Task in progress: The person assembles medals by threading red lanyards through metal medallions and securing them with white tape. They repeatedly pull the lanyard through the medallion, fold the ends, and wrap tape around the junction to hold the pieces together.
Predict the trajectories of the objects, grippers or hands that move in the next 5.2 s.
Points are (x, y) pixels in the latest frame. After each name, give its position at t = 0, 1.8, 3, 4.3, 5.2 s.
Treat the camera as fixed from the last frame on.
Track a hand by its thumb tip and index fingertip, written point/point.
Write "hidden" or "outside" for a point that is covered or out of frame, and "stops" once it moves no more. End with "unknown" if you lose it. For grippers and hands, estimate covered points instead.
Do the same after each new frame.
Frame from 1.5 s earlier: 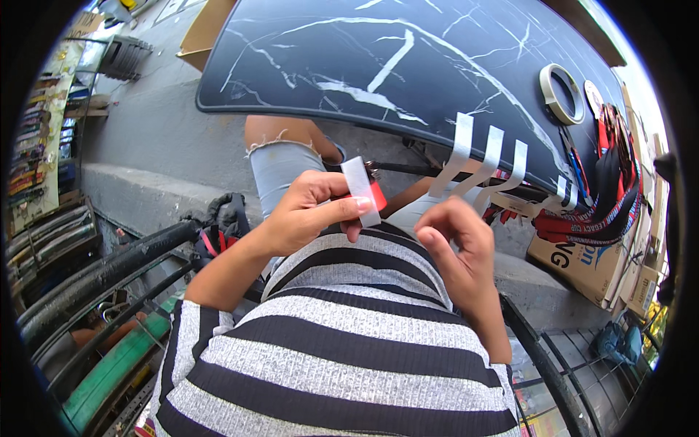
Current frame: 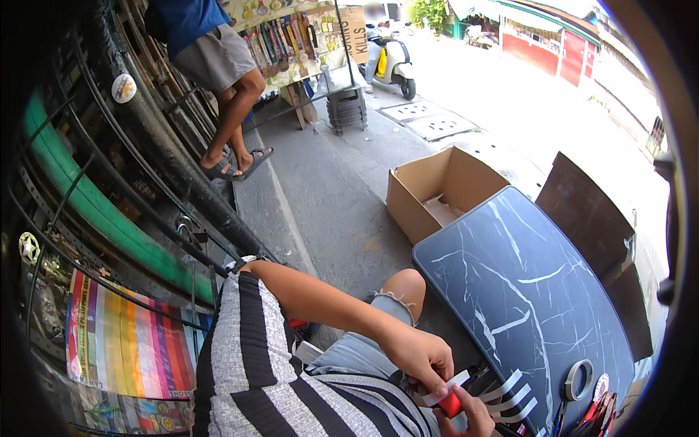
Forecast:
bunch of medals with red and black lanyards: (449, 404) (443, 391) (440, 403) (438, 406) (443, 396)
strip of white tape: (450, 386) (434, 396) (438, 401) (450, 403) (450, 408)
left hand: (446, 396)/(430, 397) (421, 405)/(433, 387) (409, 407)/(430, 402) (431, 420)/(417, 414) (448, 407)/(441, 421)
right hand: (439, 413)/(457, 389) (435, 414)/(453, 392) (455, 401)/(441, 409) (460, 404)/(459, 402) (456, 412)/(462, 403)

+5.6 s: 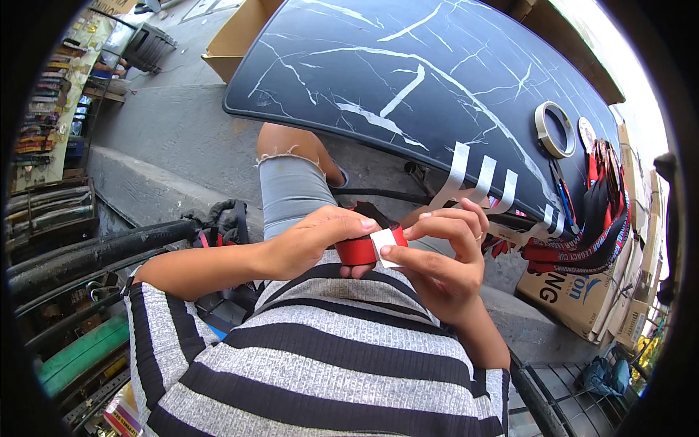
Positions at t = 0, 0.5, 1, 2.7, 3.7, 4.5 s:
bunch of medals with red and black lanyards: (366, 238) (392, 239) (375, 240) (113, 387) (351, 65) (390, 162)
strip of white tape: (384, 247) (396, 261) (383, 253) hidden hidden hidden
left hand: (367, 220)/(379, 258) (408, 233)/(400, 262) (387, 287)/(385, 262) (273, 249)/(252, 110) (353, 291)/(393, 240) (381, 245)/(403, 247)
right hand: (394, 262)/(386, 255) (385, 264)/(385, 268) (381, 280)/(396, 224) unknown

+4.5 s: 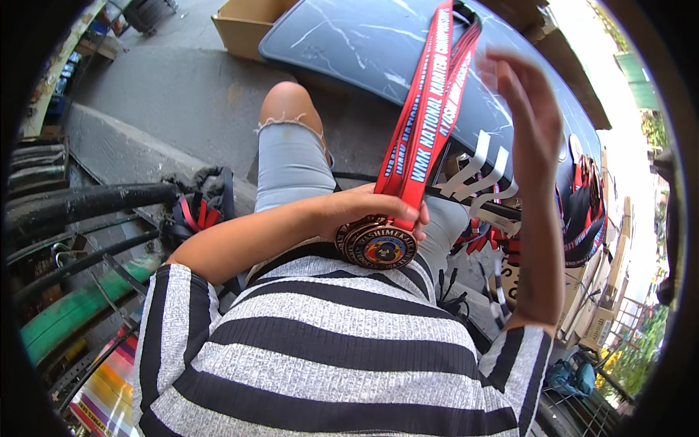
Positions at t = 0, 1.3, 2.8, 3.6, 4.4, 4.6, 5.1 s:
bunch of medals with red and black lanyards: (424, 137) (435, 145) (436, 155) (436, 152) (431, 148) (432, 143) (440, 132)
left hand: (409, 212)/(422, 220) (393, 150)/(433, 196) (389, 158)/(422, 204) (407, 189)/(424, 193) (422, 237)/(431, 213) (416, 247)/(427, 208) (416, 251)/(438, 218)
right hand: (495, 91)/(485, 64) (400, 266)/(417, 237) (417, 259)/(428, 236) (420, 259)/(425, 237) (405, 258)/(412, 232) (447, 229)/(455, 214) (467, 8)/outside

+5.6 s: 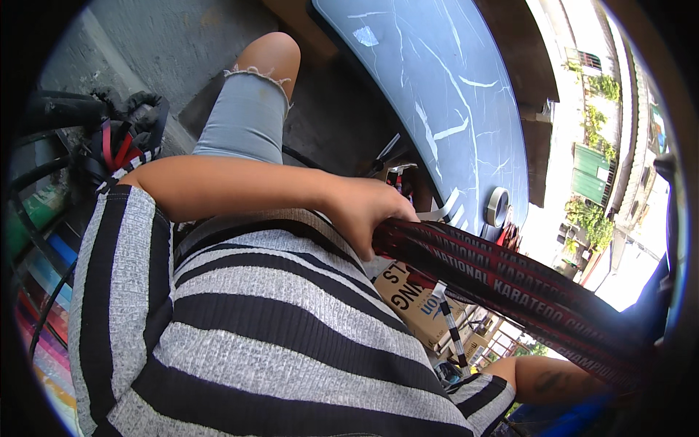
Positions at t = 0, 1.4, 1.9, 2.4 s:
bunch of medals with red and black lanyards: (502, 284) (480, 287) (486, 304) (485, 296)
left hand: (367, 256)/(404, 245) (343, 264)/(398, 173) (358, 273)/(417, 195) (368, 246)/(402, 208)

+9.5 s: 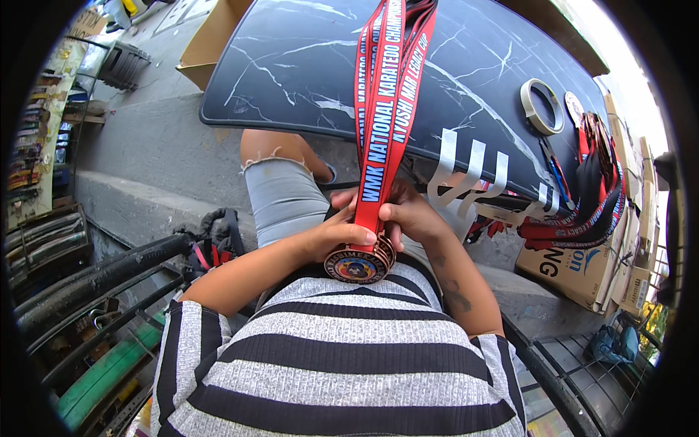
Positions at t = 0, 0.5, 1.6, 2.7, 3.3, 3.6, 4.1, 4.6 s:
bunch of medals with red and black lanyards: (384, 120) (389, 122) (388, 134) (394, 100) (388, 106) (386, 107) (385, 123) (377, 107)
left hand: (366, 240)/(397, 228) (383, 232)/(390, 197) (388, 242)/(393, 209) (393, 223)/(399, 213) (390, 235)/(400, 221) (391, 237)/(401, 226) (390, 248)/(406, 244) (355, 231)/(389, 215)
right hand: (380, 206)/(350, 207) (396, 217)/(373, 197) (421, 212)/(337, 203) (415, 198)/(375, 208) (379, 200)/(358, 191) (382, 195)/(364, 200) (423, 215)/(348, 210) (377, 215)/(321, 206)

